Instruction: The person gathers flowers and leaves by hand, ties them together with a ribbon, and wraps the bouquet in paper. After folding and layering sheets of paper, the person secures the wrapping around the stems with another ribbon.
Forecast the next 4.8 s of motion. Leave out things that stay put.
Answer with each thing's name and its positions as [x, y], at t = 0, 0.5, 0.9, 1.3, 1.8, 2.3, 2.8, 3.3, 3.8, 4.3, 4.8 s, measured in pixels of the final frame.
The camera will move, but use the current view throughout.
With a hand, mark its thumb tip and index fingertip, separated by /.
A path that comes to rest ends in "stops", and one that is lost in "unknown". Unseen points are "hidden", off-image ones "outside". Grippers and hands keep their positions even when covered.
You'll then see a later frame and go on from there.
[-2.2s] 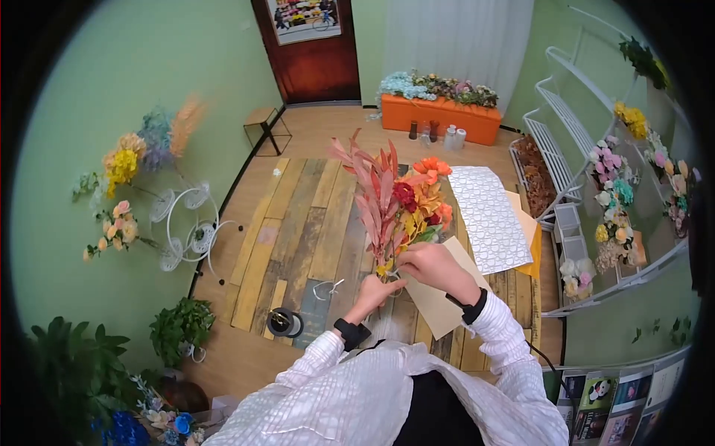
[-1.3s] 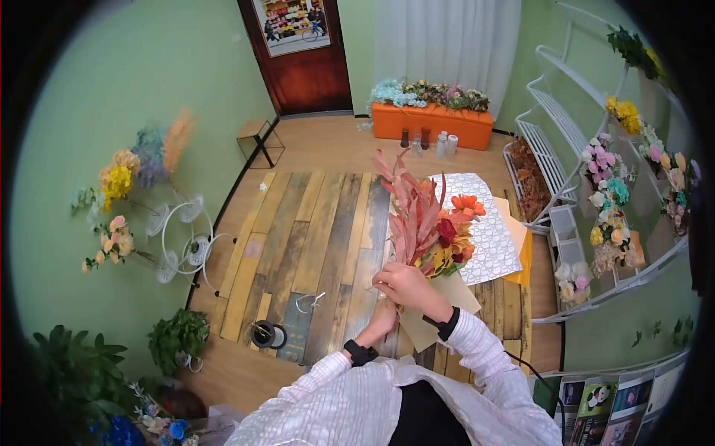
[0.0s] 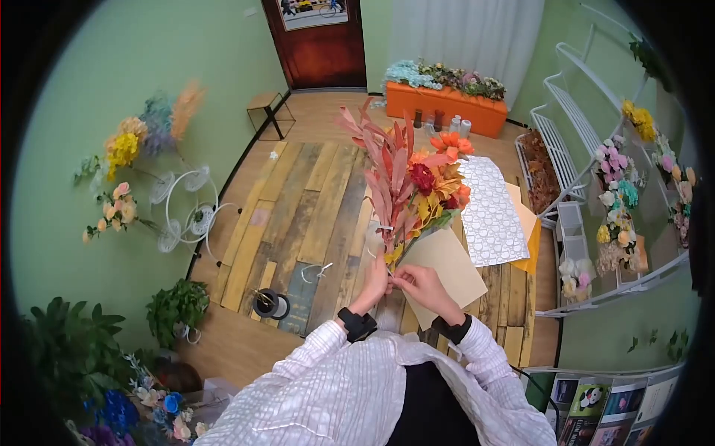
orange and red flower bouquet: [411, 187] [402, 186] [464, 203] [462, 198] [443, 194] [441, 191] [403, 172] [391, 170] [392, 175] [408, 193] [421, 248]
thin silver ribbon: [390, 275] [396, 268] [411, 282] [398, 262] [374, 272] [386, 255] [400, 260] [395, 267] [398, 255] [381, 259] [379, 285]
left hand: [379, 249]/[391, 263] [374, 250]/[387, 275] [403, 260]/[409, 286] [407, 258]/[412, 280] [404, 272]/[404, 267] [396, 263]/[402, 272] [391, 247]/[402, 267] [388, 245]/[395, 255] [385, 243]/[399, 257] [378, 254]/[377, 266] [380, 293]/[378, 295]
right hand: [394, 282]/[399, 278] [426, 275]/[430, 276] [411, 264]/[410, 259] [415, 275]/[412, 265] [384, 261]/[385, 252] [402, 250]/[405, 249] [415, 262]/[415, 262] [399, 277]/[400, 268] [411, 251]/[411, 257] [403, 265]/[400, 270] [384, 288]/[385, 282]

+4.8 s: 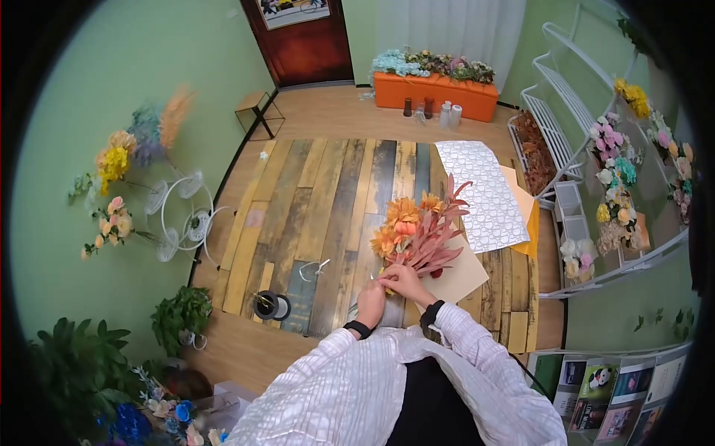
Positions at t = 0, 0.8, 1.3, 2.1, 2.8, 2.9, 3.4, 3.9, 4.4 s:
thin silver ribbon: [378, 279] [387, 282] [384, 283] [380, 282] [382, 291] [381, 292] [385, 293] [388, 297] [392, 296]
left hand: [380, 286]/[377, 289] [382, 285]/[381, 275] [382, 285]/[376, 270] [380, 284]/[373, 270] [378, 293]/[375, 291] [379, 295]/[376, 293] [380, 297]/[381, 296] [387, 294]/[391, 290] [390, 299]/[390, 294]
right hand: [383, 281]/[383, 276] [395, 276]/[393, 276] [391, 279]/[393, 280] [383, 288]/[382, 287] [384, 289]/[384, 289] [384, 290]/[384, 290] [383, 293]/[387, 292] [393, 301]/[389, 296] [399, 303]/[396, 296]

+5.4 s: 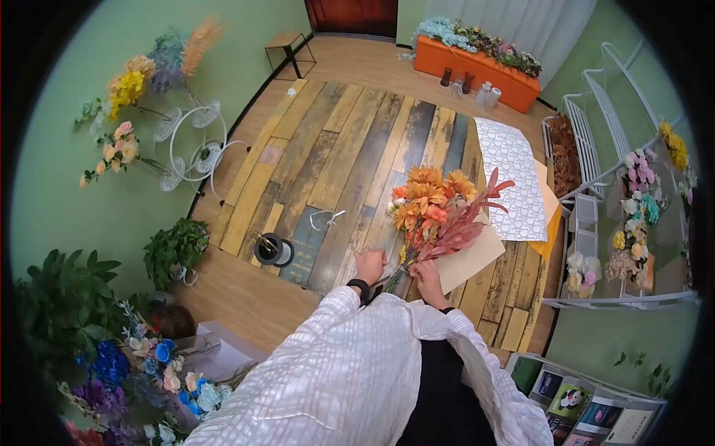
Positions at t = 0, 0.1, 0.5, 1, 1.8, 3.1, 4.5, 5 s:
thin silver ribbon: [401, 268] [401, 267] [402, 267] [406, 266] [407, 263] stops
left hand: [384, 262]/[383, 262] [383, 263]/[381, 262] [390, 263]/[387, 263] [408, 266]/[405, 262] [403, 264]/[402, 262] [408, 259]/[407, 256] [408, 258]/[408, 262] [409, 259]/[409, 262]
right hand: [414, 274]/[415, 270] [416, 273]/[416, 269] [410, 263]/[411, 262] [407, 272]/[407, 270] [407, 265]/[415, 263] [414, 260]/[414, 256] [416, 263]/[418, 262] [415, 264]/[416, 261]

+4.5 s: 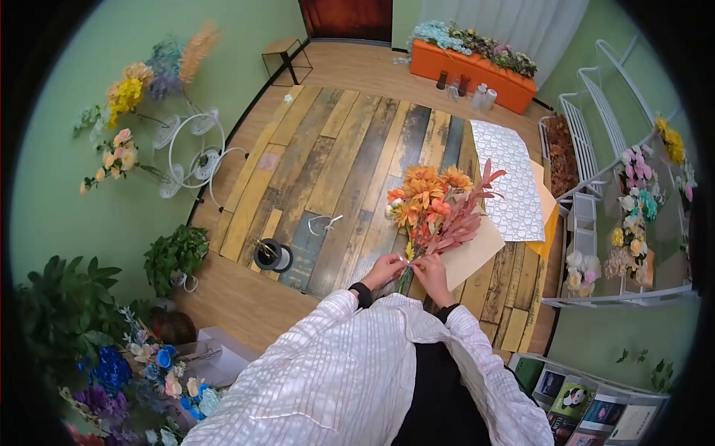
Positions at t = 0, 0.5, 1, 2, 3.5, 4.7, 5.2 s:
orange and red flower bouquet: [435, 211] [435, 211] [435, 211] [427, 210] [351, 176] [357, 186] [357, 186]
thin silver ribbon: [406, 261] [405, 261] [408, 268] [402, 271] [346, 240] [339, 243] [339, 243]
small beige paper with patterned side: [466, 251] [466, 251] [466, 251] [466, 251] [428, 241] [454, 231] [445, 242]
left hand: [406, 261]/[406, 265] [407, 262]/[407, 265] [403, 269]/[399, 267] [409, 278]/[399, 271] [357, 234]/[354, 244] [390, 258]/[390, 254] [385, 250]/[379, 245]
right hand: [414, 266]/[417, 264] [413, 267]/[414, 264] [417, 274]/[419, 272] [412, 275]/[410, 274] [442, 279]/[440, 261] [466, 276]/[461, 264] [461, 267]/[463, 267]

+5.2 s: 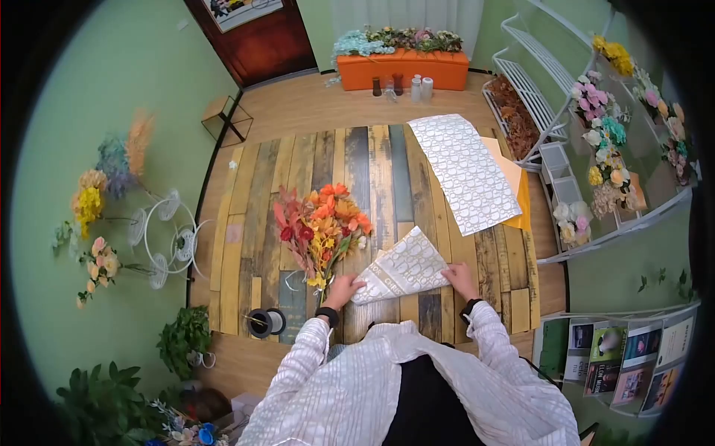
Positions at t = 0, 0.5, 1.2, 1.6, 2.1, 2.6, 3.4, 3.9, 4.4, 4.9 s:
small beige paper with patterned side: [404, 271] [418, 265] [412, 275] [413, 270] [407, 284] [387, 264] [425, 203] [422, 246] [434, 223] [426, 235]
large white patterned paper: [466, 172] [466, 172] [466, 172] [466, 172] [443, 173] [416, 210] [396, 193] stops
folded peach paper: [507, 167] [507, 167] [507, 167] [507, 167] [507, 167] [507, 167] [481, 158] [489, 146] [401, 259] [378, 296]
left hand: [364, 283]/[358, 280] [359, 276]/[360, 273] [368, 285]/[362, 288] [368, 284]/[364, 283] [359, 310]/[356, 308] [317, 260]/[326, 249] [370, 255]/[379, 241] [389, 284]/[394, 270] [356, 289]/[354, 285] [332, 323]/[327, 316]
right hand: [443, 273]/[446, 271] [462, 275]/[457, 269] [450, 286]/[453, 290] [462, 270]/[470, 262] [433, 251]/[440, 234] [445, 295]/[441, 285] [466, 195]/[466, 188] [493, 192]/[491, 178] [404, 318]/[397, 310] [443, 261]/[460, 257]

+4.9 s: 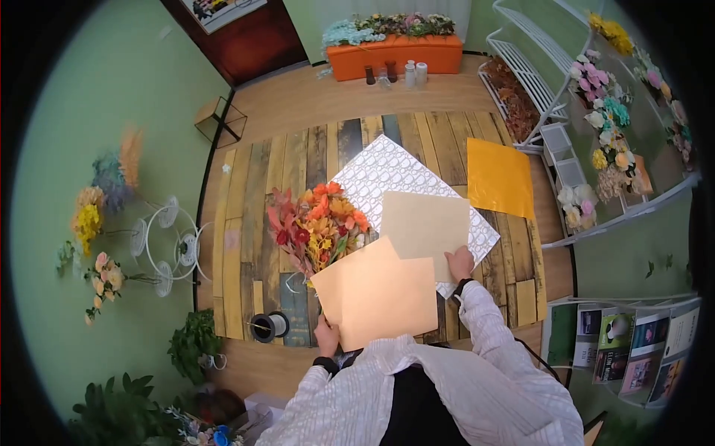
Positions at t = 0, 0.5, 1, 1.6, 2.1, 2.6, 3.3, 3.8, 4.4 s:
small beige paper with patterned side: [426, 229] [436, 229] [487, 180] [460, 134] stops
large white patterned paper: [393, 185] [393, 185] [393, 185] [417, 213] [424, 224] [430, 244] [424, 271] [440, 267] [455, 259]
left hand: [334, 323]/[329, 317] [345, 332]/[340, 326] [339, 336]/[326, 323] [368, 344]/[364, 316] [367, 334]/[365, 305] [414, 279]/[416, 267] [400, 307]/[403, 299] [406, 300]/[410, 286] [416, 272]/[405, 270]
right hand: [444, 254]/[463, 249] [459, 250]/[475, 246] [498, 200]/[500, 204] [466, 271]/[463, 260] [469, 285]/[468, 280] [488, 308]/[489, 301] [486, 332]/[477, 317] [511, 308]/[508, 305] [519, 293]/[509, 292]

